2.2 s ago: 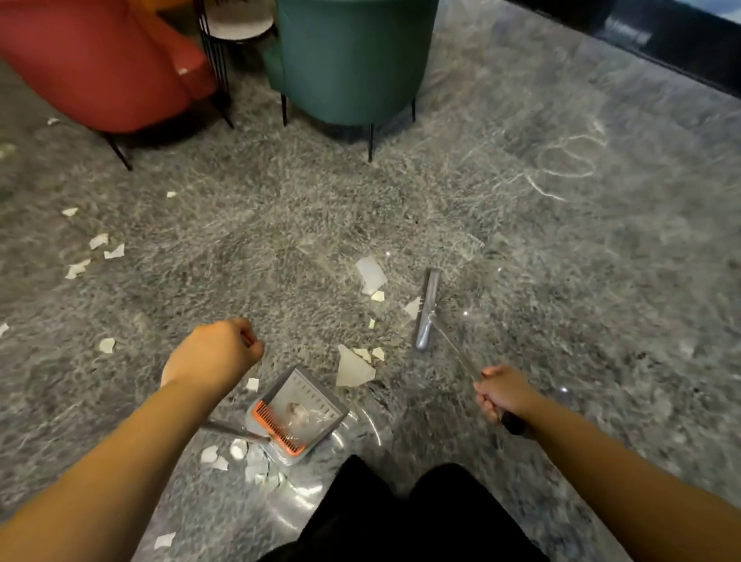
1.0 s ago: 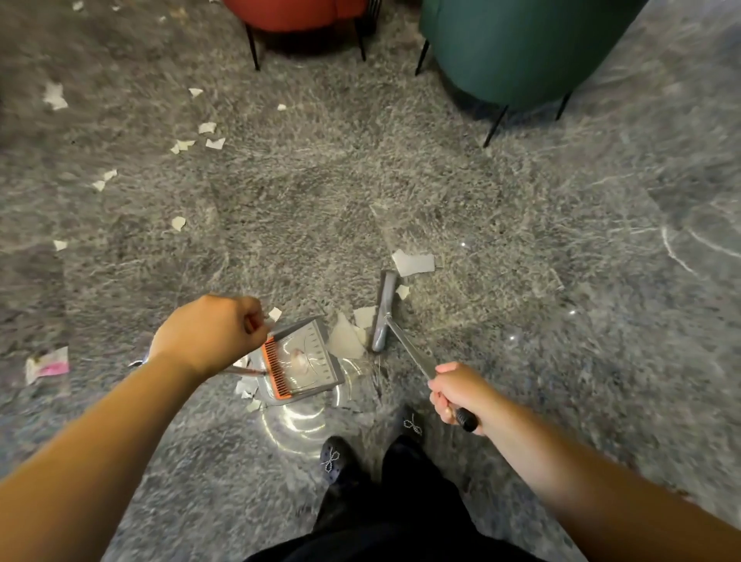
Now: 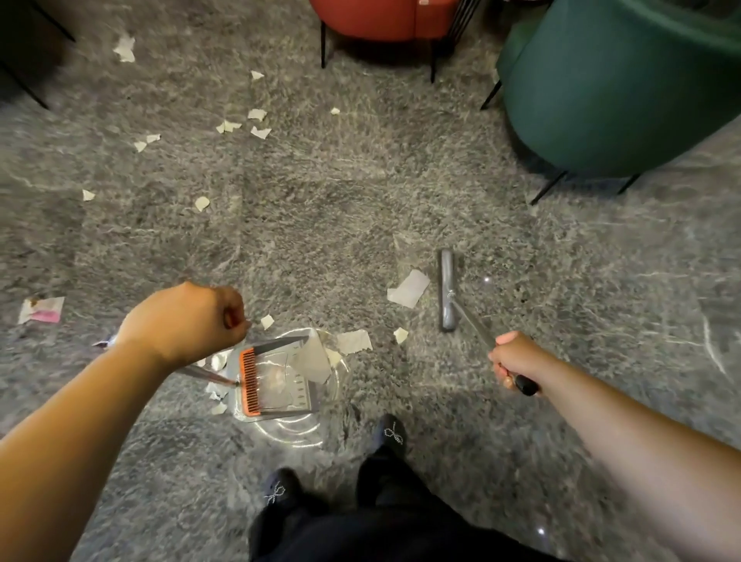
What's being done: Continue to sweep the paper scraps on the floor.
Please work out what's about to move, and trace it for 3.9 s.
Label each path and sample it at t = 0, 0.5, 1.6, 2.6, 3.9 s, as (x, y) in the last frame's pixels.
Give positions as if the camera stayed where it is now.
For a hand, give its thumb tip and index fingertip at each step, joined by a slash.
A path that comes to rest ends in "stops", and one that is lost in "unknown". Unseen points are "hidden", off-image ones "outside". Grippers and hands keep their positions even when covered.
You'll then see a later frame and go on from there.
grey broom with metal handle: (461, 311) (422, 321) (265, 434) (211, 393) (92, 455)
grey dustpan with orange comb: (273, 378) (270, 374) (194, 449) outside outside
large white paper scrap: (409, 289) (385, 304) hidden hidden hidden
left hand: (243, 321)/(227, 325) (223, 330)/(207, 334) (166, 402)/(156, 405) outside outside
right hand: (498, 362)/(495, 359) (468, 369)/(459, 358) (322, 485)/(318, 456) (270, 423)/(262, 413) (161, 437)/(152, 437)

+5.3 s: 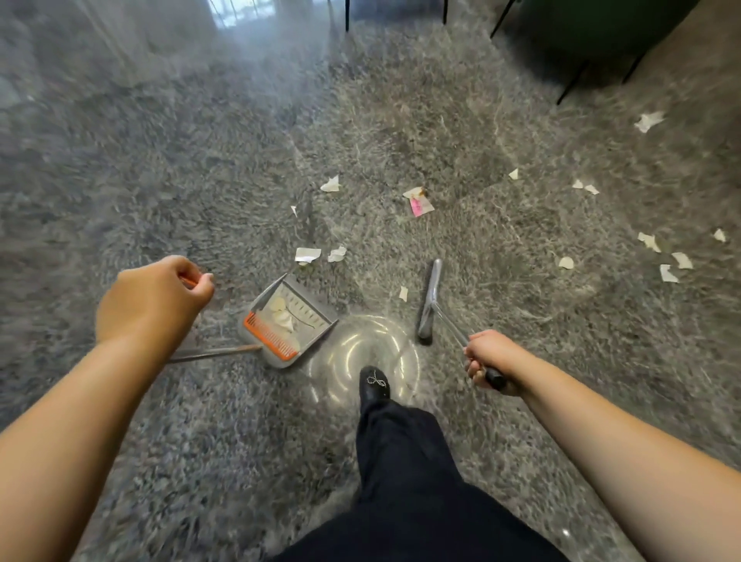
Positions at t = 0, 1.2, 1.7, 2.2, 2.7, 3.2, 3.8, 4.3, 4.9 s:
grey broom with metal handle: (439, 312) (242, 202) (207, 181) (280, 109) (303, 80) (239, 102) (213, 101) (350, 89) (453, 97)
grey dustpan with orange comb: (287, 322) (172, 173) (149, 157) (152, 99) (171, 61) (154, 54) (142, 54) (266, 37) (367, 33)
folded white paper scrap: (307, 255) (277, 252) hidden hidden hidden hidden hidden hidden hidden
pointed white paper scrap: (331, 184) (331, 184) (331, 184) (331, 184) (331, 184) (282, 209) hidden hidden hidden
left hand: (213, 275)/(198, 289) (163, 99)/(149, 102) (110, 84)/(97, 90) (116, 41)/(102, 47) (146, 17)/(132, 20) (140, 13)/(126, 18) (121, 11)/(109, 14) outside outside
right hand: (476, 356)/(463, 350) (267, 239)/(265, 232) (244, 221)/(248, 212) (306, 146)/(306, 142) (328, 104)/(323, 104) (270, 125)/(268, 127) (246, 136)/(244, 130) (355, 128)/(364, 129) (452, 123)/(458, 128)

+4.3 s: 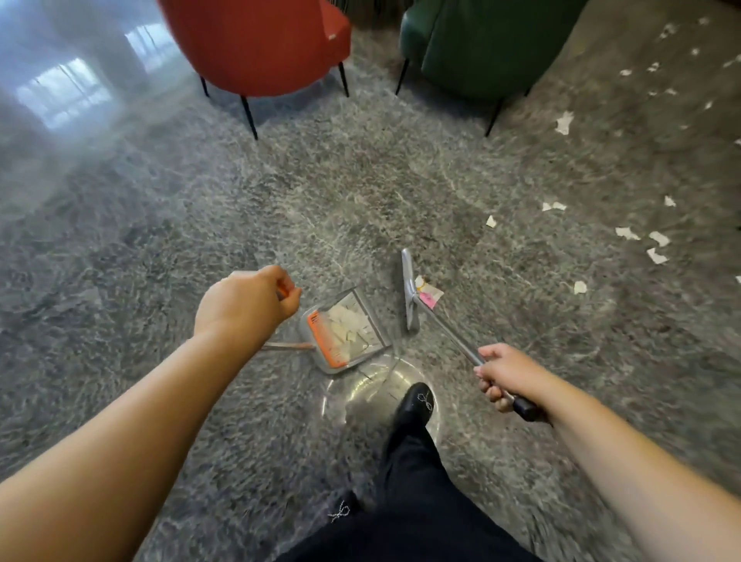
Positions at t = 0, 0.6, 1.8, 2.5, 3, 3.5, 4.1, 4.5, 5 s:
grey broom with metal handle: (428, 312) (511, 252) (495, 238) (608, 196) (581, 149) (623, 159) (734, 175) outside (730, 183)
grey dustpan with orange comb: (344, 333) (423, 246) (464, 197) (560, 145) (569, 112) (620, 105) outside outside (692, 94)
pink and white wrapper: (427, 293) (427, 293) (467, 198) (562, 145) (570, 112) (620, 105) outside outside (693, 94)
rounded paper scrap: (580, 287) (580, 287) (580, 287) (580, 287) (580, 287) (580, 287) (580, 287) (580, 287) (631, 246)
left hand: (296, 287)/(285, 290) (413, 182)/(401, 186) (451, 138)/(438, 142) (542, 88)/(529, 92) (553, 71)/(542, 72) (614, 73)/(603, 72) (720, 72)/(704, 73) (733, 58)/(722, 58) (689, 48)/(679, 48)
right hand: (478, 373)/(472, 355) (540, 292)/(535, 285) (520, 309)/(521, 291) (635, 242)/(633, 236) (607, 183)/(603, 180) (661, 187)/(651, 187) outside outside (732, 210)/(724, 203)

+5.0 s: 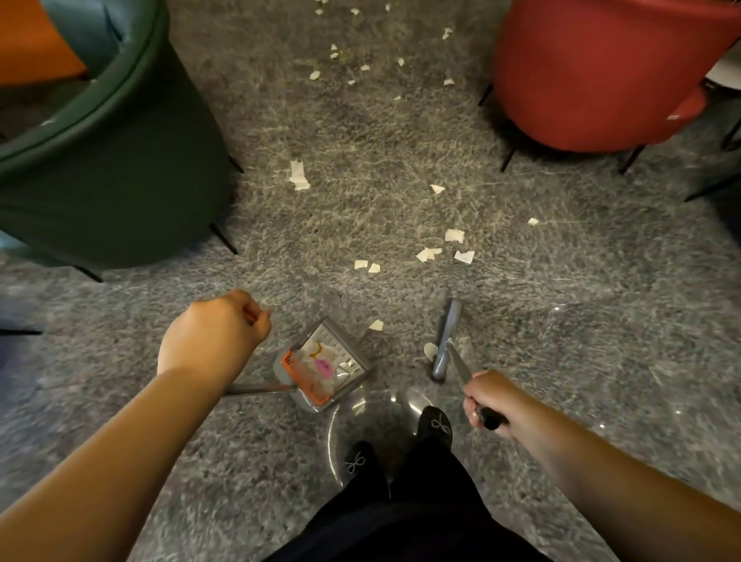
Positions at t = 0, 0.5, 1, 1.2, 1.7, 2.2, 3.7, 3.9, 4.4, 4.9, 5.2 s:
grey broom with metal handle: (454, 353) (393, 318) (371, 331) (343, 346) (338, 321) (395, 230) (386, 195) (439, 187) (531, 170) (497, 167) (452, 179)
grey dustpan with orange comb: (322, 365) (297, 358) (295, 354) (288, 356) (281, 346) (303, 250) (332, 184) (369, 170) (430, 143) (438, 135) (427, 140)
pink and white wrapper: (323, 365) (299, 359) (295, 355) (292, 354) (270, 349) (295, 250) (326, 181) (363, 166) (424, 139) (432, 132) (421, 135)
rounded paper scrap: (431, 350) (356, 332) (345, 329) hidden hidden hidden hidden hidden hidden hidden hidden
left hand: (267, 309)/(255, 318) (240, 316)/(230, 323) (250, 294)/(239, 300) (253, 297)/(242, 303) (227, 297)/(218, 306) (267, 206)/(258, 211) (298, 145)/(293, 152) (339, 124)/(332, 132) (422, 91)/(412, 95) (424, 85)/(412, 91) (416, 94)/(407, 99)
right hand: (478, 400)/(465, 401) (428, 366)/(427, 348) (417, 363)/(409, 355) (399, 371)/(390, 359) (396, 357)/(388, 338) (432, 262)/(430, 252) (425, 242)/(420, 233) (466, 232)/(467, 224) (554, 200)/(553, 196) (530, 194)/(518, 195) (489, 206)/(477, 206)

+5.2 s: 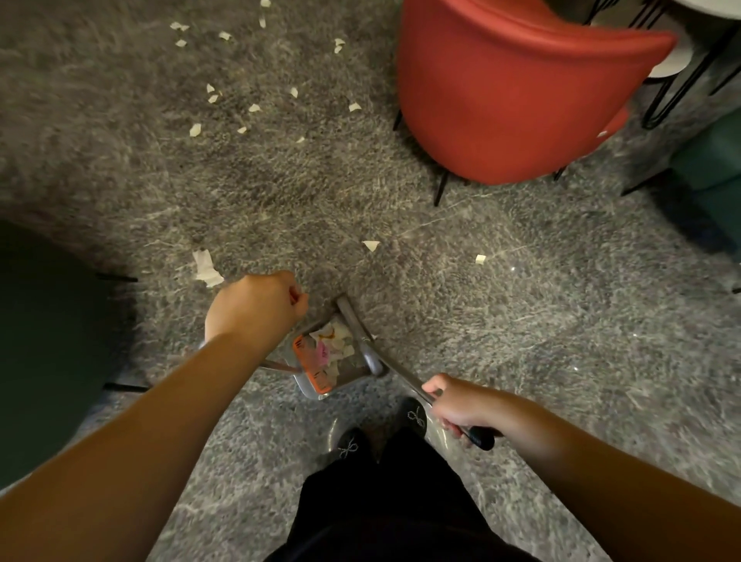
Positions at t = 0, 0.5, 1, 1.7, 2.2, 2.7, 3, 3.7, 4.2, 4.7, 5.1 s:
grey broom with metal handle: (382, 358) (399, 343) (492, 270) (540, 228) (481, 255) (419, 268) (422, 237) (384, 272) (351, 326) (346, 323) (316, 348)
grey dustpan with orange comb: (332, 356) (329, 362) (371, 316) (401, 271) (389, 280) (376, 299) (357, 311) (315, 323) (304, 337) (294, 353) (269, 381)
pink and white wrapper: (323, 350) (318, 360) (362, 314) (395, 269) (381, 277) (368, 298) (349, 311) (307, 325) (294, 339) (281, 360) (257, 384)
small triangular paper scrap: (370, 245) (370, 245) (370, 245) (370, 245) (370, 245) (370, 245) (384, 222) hidden hidden hidden hidden
left hand: (301, 291)/(290, 299) (293, 295)/(281, 305) (335, 243)/(323, 252) (358, 208)/(346, 215) (342, 227)/(331, 234) (317, 271)/(308, 276) (287, 287)/(276, 292) (259, 284)/(248, 293) (252, 288)/(243, 296) (241, 306)/(232, 314) (198, 334)/(191, 339)
right hand: (438, 408)/(422, 386) (464, 411)/(454, 382) (535, 325)/(528, 306) (581, 263)/(568, 251) (529, 303)/(512, 291) (481, 305)/(465, 293) (476, 269)/(462, 257) (445, 291)/(426, 285) (435, 344)/(412, 334) (409, 355)/(393, 341) (396, 373)/(377, 359)

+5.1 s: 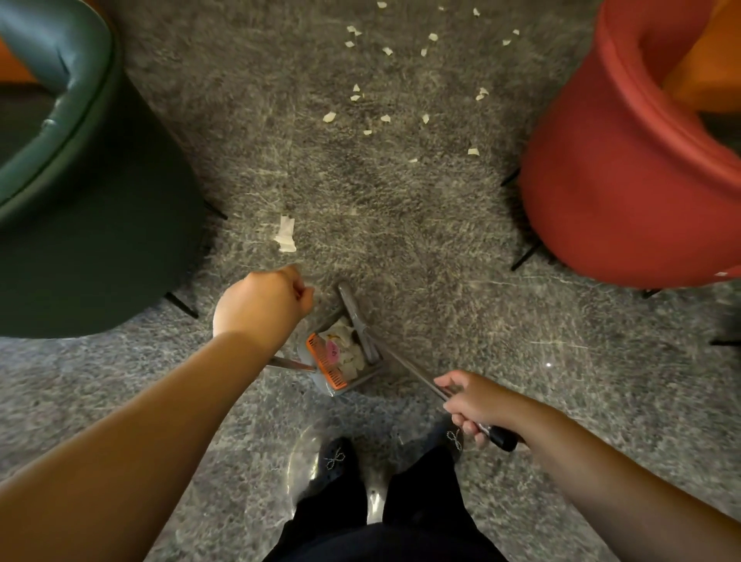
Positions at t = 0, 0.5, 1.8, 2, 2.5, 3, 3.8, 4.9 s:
grey broom with metal handle: (382, 345) (342, 276) (281, 156) (270, 177) (265, 165) (289, 129) (243, 244) (257, 367)
grey dustpan with orange comb: (342, 353) (266, 309) (216, 156) (214, 157) (200, 147) (220, 111) (184, 292) (199, 417)
pink and white wrapper: (331, 351) (250, 314) (209, 157) (203, 159) (192, 152) (215, 115) (180, 299) (207, 411)
long white paper scrap: (285, 234) (285, 234) (284, 252) (279, 279) (269, 258) (293, 221) (243, 329) hidden
left hand: (306, 285)/(296, 287) (179, 265)/(170, 277) (169, 122)/(160, 132) (168, 124)/(162, 136) (142, 123)/(133, 135) (149, 96)/(143, 108) (93, 335)/(90, 353) (97, 402)/(89, 419)
right hand: (449, 404)/(432, 382) (396, 329)/(386, 307) (327, 152)/(316, 160) (322, 175)/(312, 185) (329, 177)/(319, 178) (344, 149)/(334, 145) (313, 216)/(293, 218) (321, 342)/(302, 350)

